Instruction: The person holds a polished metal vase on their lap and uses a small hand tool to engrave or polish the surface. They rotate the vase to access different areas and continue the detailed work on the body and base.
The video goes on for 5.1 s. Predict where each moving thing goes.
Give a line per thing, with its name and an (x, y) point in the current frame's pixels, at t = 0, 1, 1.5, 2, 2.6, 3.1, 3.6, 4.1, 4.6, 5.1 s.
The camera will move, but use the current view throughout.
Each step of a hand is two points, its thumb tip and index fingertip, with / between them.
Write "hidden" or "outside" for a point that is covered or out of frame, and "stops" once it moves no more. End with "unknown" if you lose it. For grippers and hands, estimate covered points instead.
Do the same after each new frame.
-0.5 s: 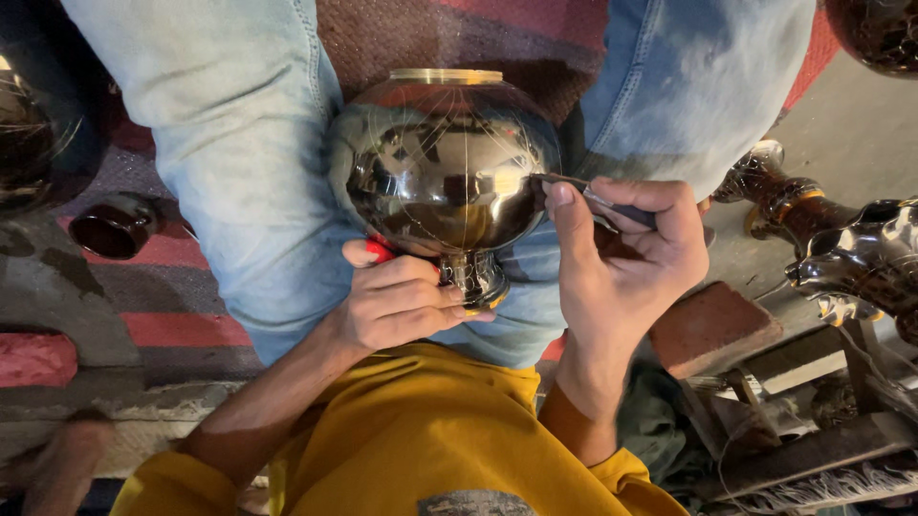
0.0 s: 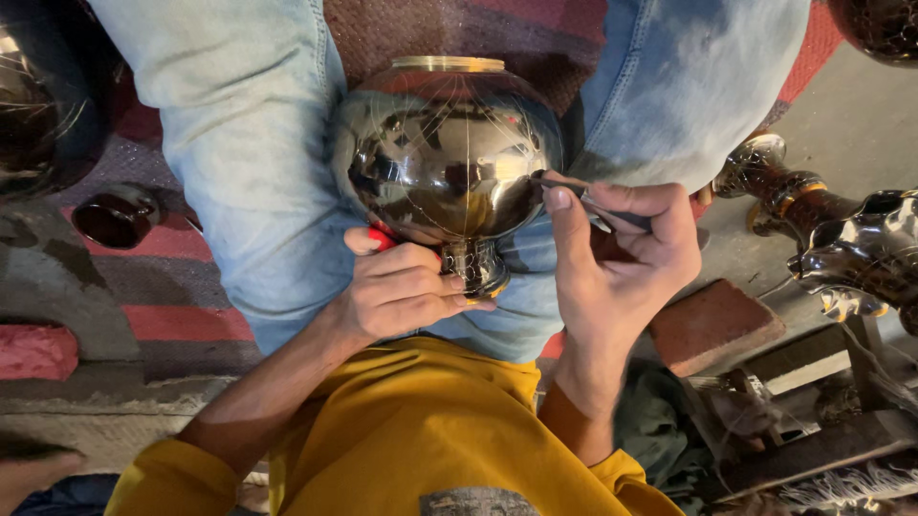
slim metal engraving chisel: (605, 209) (573, 244) (559, 249) (550, 258) (537, 256) (516, 265) (599, 233) (509, 148) (513, 144) (525, 135)
left hand: (480, 295)/(458, 301) (481, 291)/(458, 302) (479, 292)/(454, 305) (477, 294)/(449, 306) (462, 303)/(442, 312) (465, 299)/(439, 308) (469, 296)/(460, 305) (460, 293)/(451, 302) stops
right hand: (563, 190)/(604, 200) (541, 223)/(574, 234) (532, 228)/(564, 242) (524, 237)/(556, 251) (513, 242)/(545, 258) (492, 250)/(522, 266) (559, 213)/(597, 223) (444, 154)/(469, 136) (442, 140)/(468, 133) (462, 166)/(475, 153)

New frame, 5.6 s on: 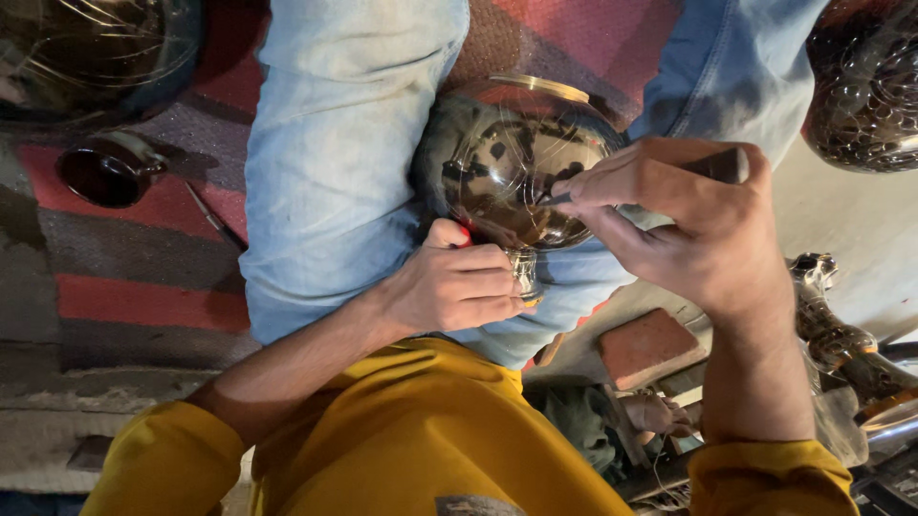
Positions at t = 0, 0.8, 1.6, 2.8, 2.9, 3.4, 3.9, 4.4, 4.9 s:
slim metal engraving chisel: (648, 181) (656, 220) (656, 231) (671, 220) (677, 214) (675, 213) (671, 243) (644, 255) (624, 261)
right hand: (571, 203)/(586, 197) (572, 219)/(585, 223) (585, 233)/(605, 241) (629, 209)/(660, 213) (634, 202)/(665, 206) (636, 195)/(666, 205) (628, 216)/(656, 227) (615, 229)/(641, 244) (597, 237)/(623, 250)

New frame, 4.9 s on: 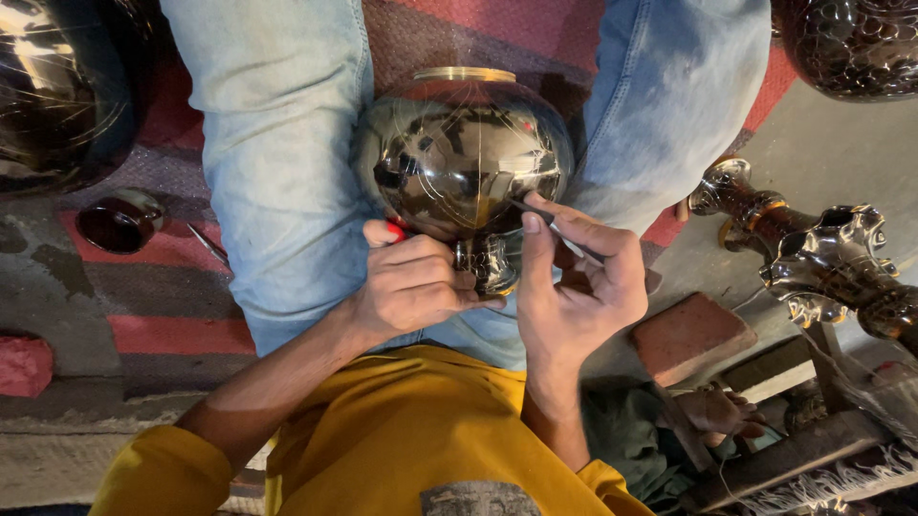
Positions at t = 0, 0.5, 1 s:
slim metal engraving chisel: (568, 238) (558, 243) (549, 249)
left hand: (489, 294)/(462, 298) (481, 303)/(459, 303) (471, 304)/(455, 305)
right hand: (536, 217)/(564, 226) (534, 222)/(563, 230) (525, 232)/(554, 240)

